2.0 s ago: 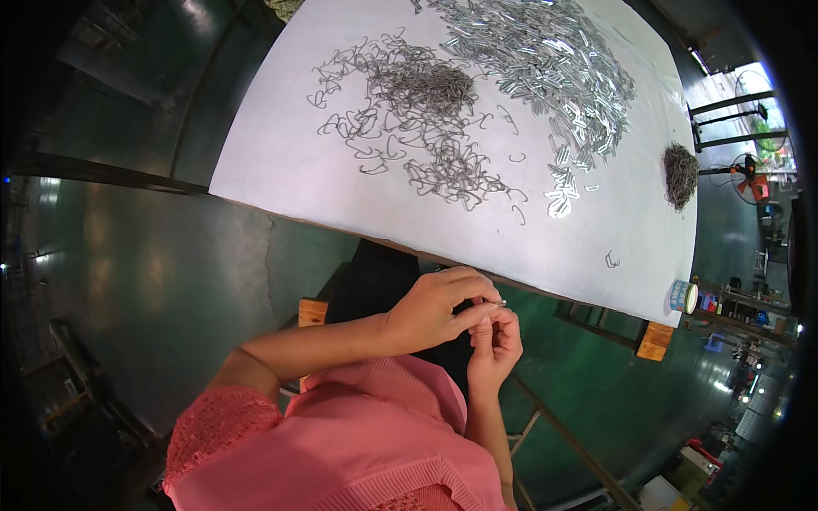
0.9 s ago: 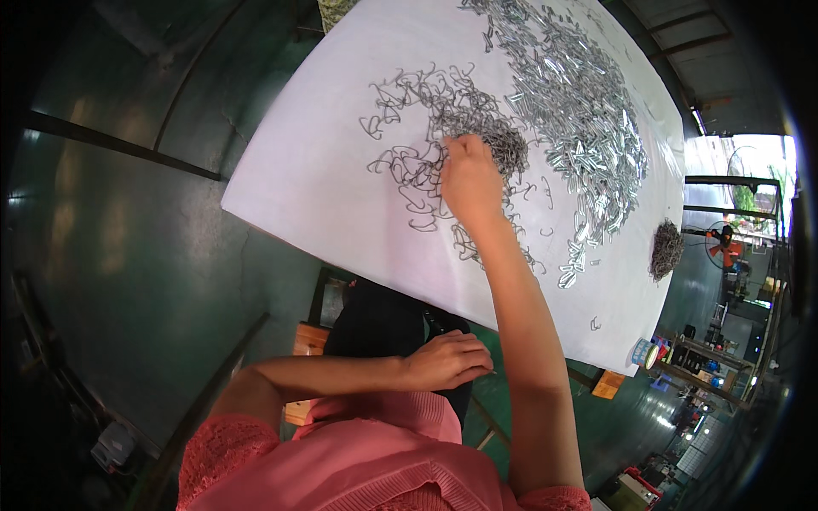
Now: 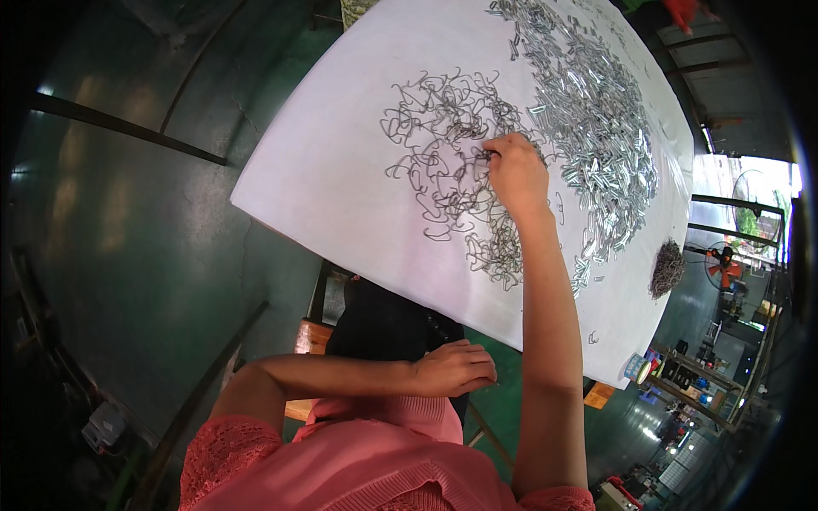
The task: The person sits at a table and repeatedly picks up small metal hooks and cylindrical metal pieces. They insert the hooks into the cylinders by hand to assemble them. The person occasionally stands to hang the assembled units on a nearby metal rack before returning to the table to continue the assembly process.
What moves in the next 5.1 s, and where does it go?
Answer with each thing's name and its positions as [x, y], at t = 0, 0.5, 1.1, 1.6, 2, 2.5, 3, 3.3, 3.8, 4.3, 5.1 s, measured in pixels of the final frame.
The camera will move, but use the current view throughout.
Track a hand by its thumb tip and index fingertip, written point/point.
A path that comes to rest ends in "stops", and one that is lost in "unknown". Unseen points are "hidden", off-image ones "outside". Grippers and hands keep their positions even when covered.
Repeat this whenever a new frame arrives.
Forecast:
chain of metal hooks and links: [496, 383] [495, 383] [494, 387] [504, 377] [515, 387] [517, 392] [504, 382] [504, 380] [506, 381] [501, 358] [504, 366]
bent wire hook: hidden hidden [472, 181] [525, 379] [530, 386] hidden hidden hidden hidden hidden hidden
shiny oblong metal piece: hidden hidden hidden hidden hidden hidden [524, 356] [514, 366] [515, 374] hidden hidden
left hand: [487, 385]/[489, 379] [487, 386]/[487, 380] [486, 386]/[490, 382] [495, 377]/[501, 373] [501, 383]/[509, 380] [557, 271]/[557, 265] [524, 358]/[523, 350] [510, 372]/[511, 363] [502, 380]/[510, 377] [494, 360]/[496, 357] [496, 368]/[497, 365]
right hand: [495, 153]/[484, 141] [428, 147]/[431, 142] [477, 173]/[472, 178] [530, 380]/[541, 373] [529, 392]/[535, 394] [517, 403]/[522, 409] [505, 390]/[508, 393] [501, 388]/[506, 392] [497, 384]/[504, 389] [555, 328]/[558, 322] [477, 184]/[480, 183]

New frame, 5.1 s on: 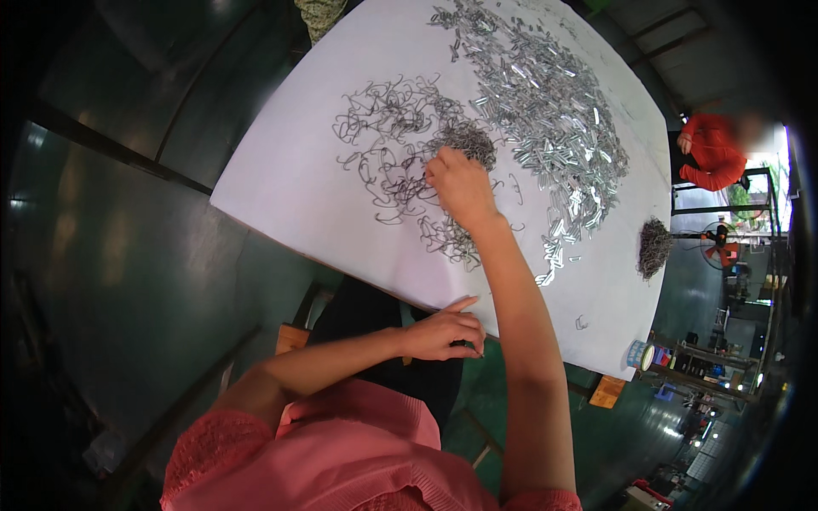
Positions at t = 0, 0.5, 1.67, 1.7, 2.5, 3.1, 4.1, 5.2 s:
chain of metal hooks and links: [482, 355] [479, 353] [499, 367] [499, 369] [484, 365] [471, 363] [479, 342] hidden
shiny oblong metal piece: hidden hidden hidden hidden [550, 293] [481, 349] hidden hidden
left hand: [474, 359]/[474, 355] [471, 355]/[473, 350] [509, 327]/[520, 318] [521, 311]/[531, 302] [542, 299]/[540, 290] [475, 355]/[476, 349] [469, 347]/[472, 343] [477, 357]/[476, 353]
right hand: [432, 178]/[435, 176] [491, 207]/[488, 209] [502, 384]/[512, 390] [501, 385]/[511, 391] [484, 373]/[489, 373] [469, 374]/[477, 375] [514, 299]/[517, 295] [418, 180]/[426, 171]

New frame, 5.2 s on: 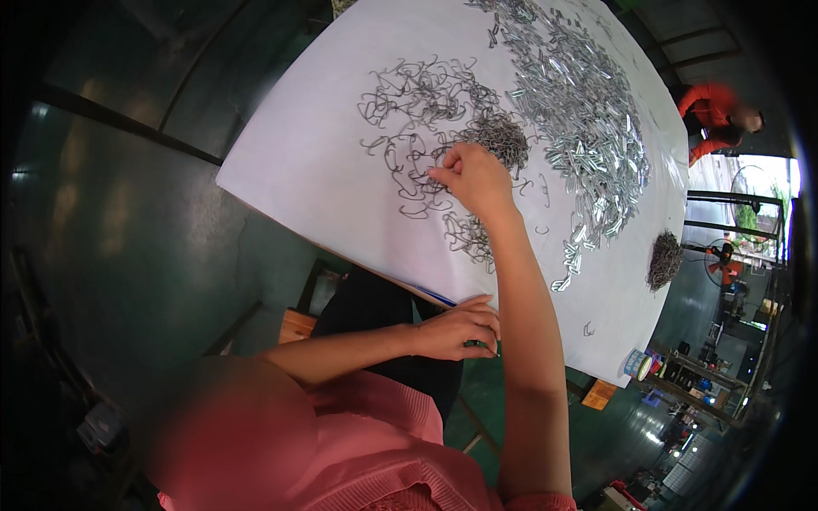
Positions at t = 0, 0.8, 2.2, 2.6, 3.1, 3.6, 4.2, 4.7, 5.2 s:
chain of metal hooks and links: hidden hidden [498, 348] [500, 356] [509, 368] [512, 362] [508, 359] [497, 339] hidden
bent wire hook: hidden hidden [525, 265] [506, 369] [522, 375] hidden hidden hidden hidden
shiny oblong metal piece: hidden hidden hidden hidden hidden [554, 275] [522, 349] hidden hidden
left hand: [488, 358]/[487, 355] [488, 356]/[496, 351] [488, 350]/[492, 345] [490, 358]/[498, 354] [534, 311]/[539, 302] [550, 280]/[549, 271] [514, 356]/[515, 349] [491, 344]/[492, 338] [474, 344]/[488, 329]
right hand: [443, 170]/[453, 161] [444, 137]/[451, 138] [532, 265]/[538, 256] [515, 371]/[525, 364] [516, 381]/[524, 385] [512, 374]/[521, 382] [507, 364]/[514, 369] [528, 272]/[528, 269] [428, 148]/[434, 146]

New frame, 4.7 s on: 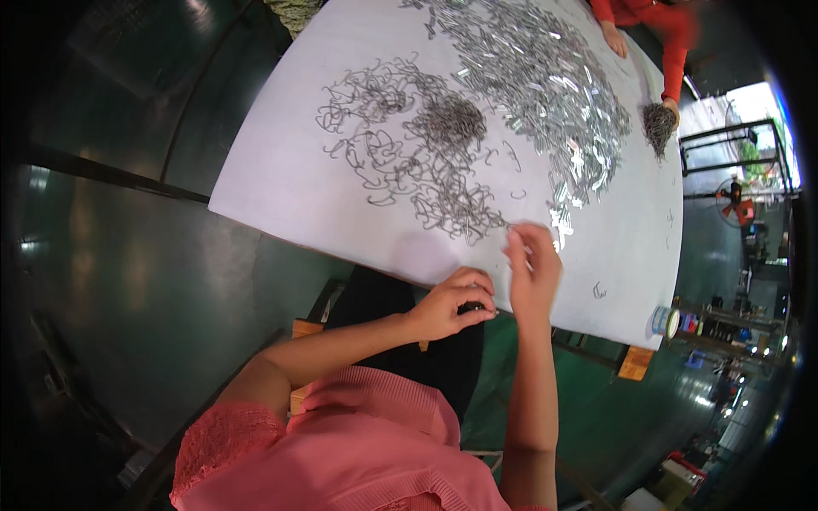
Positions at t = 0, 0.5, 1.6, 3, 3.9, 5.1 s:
chain of metal hooks and links: [495, 312] hidden [497, 310] [501, 336] [517, 337] hidden
shiny oblong metal piece: hidden hidden hidden [540, 259] [516, 335] hidden
left hand: [490, 319]/[489, 312] [476, 324]/[488, 306] [490, 315]/[493, 307] [534, 266]/[535, 262] [506, 341]/[512, 333] [490, 328]/[504, 315]
right hand: [508, 235]/[508, 233] [397, 145]/[404, 142] [530, 333]/[540, 331] [505, 348]/[514, 357] [518, 344]/[526, 344] [399, 182]/[403, 179]

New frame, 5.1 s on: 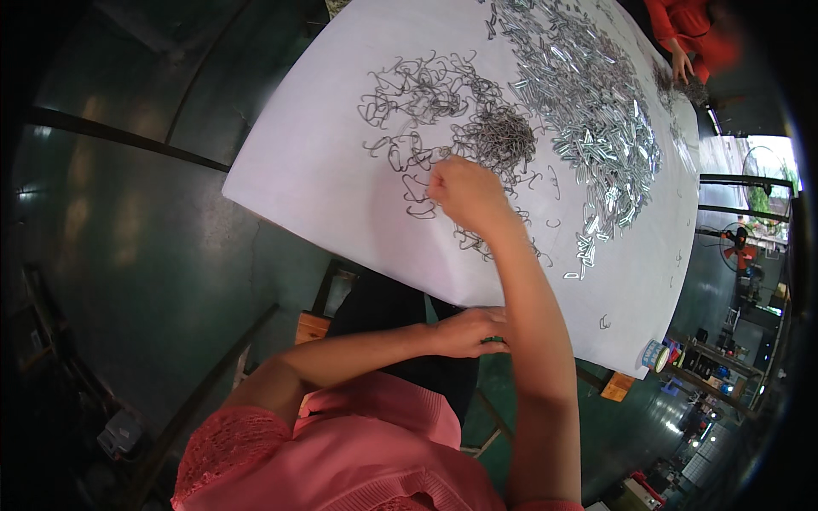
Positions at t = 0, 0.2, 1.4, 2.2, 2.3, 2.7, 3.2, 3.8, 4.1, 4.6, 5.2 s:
bent wire hook: hidden hidden hidden hidden hidden hidden hidden hidden hidden [434, 118] [569, 238]
left hand: [503, 350]/[518, 339] [505, 353]/[510, 347] [509, 353]/[518, 344] [509, 355]/[510, 349] [509, 355]/[511, 349] [504, 356]/[520, 345] [506, 353]/[522, 338] [509, 350]/[516, 342] [509, 352]/[509, 347] [503, 345]/[519, 334] [516, 337]/[518, 333]
right hand: [435, 190]/[439, 187] [457, 181]/[449, 173] [410, 113]/[395, 101] [474, 127]/[460, 120] [473, 127]/[460, 123] [468, 129]/[459, 127] [441, 116]/[438, 111] [389, 105]/[389, 101] [394, 111]/[399, 106] [437, 125]/[440, 118] [557, 257]/[562, 243]

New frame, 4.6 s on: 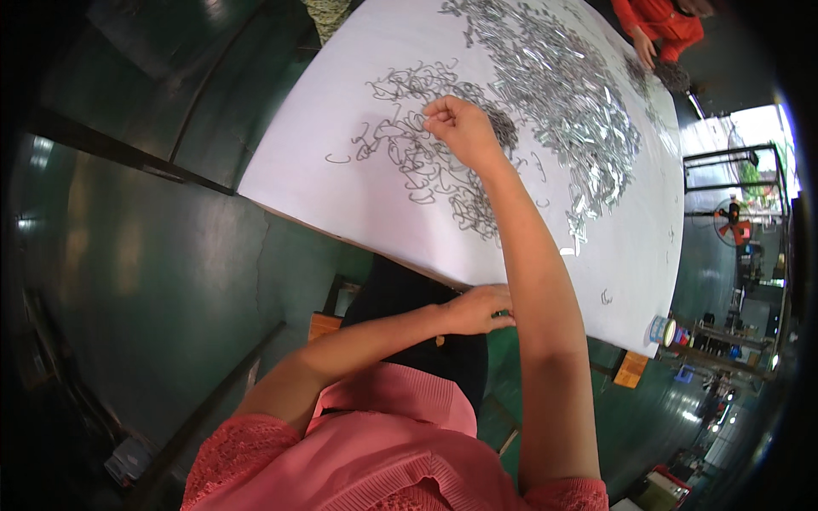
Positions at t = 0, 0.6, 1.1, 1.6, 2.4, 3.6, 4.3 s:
chain of metal hooks and links: hidden [528, 306] [553, 329] [625, 406] outside hidden hidden
bent wire hook: [424, 118] [555, 207] [569, 332] [638, 419] hidden hidden hidden
left hand: [510, 322]/[524, 310] [521, 311]/[523, 306] [540, 326]/[546, 321] [591, 368]/[622, 351] [610, 324]/[624, 317] [609, 335]/[615, 330] [608, 333]/[614, 328]
right hand: [427, 123]/[429, 117] [547, 225]/[549, 213] [570, 338]/[578, 335] [634, 424]/[640, 426] unknown

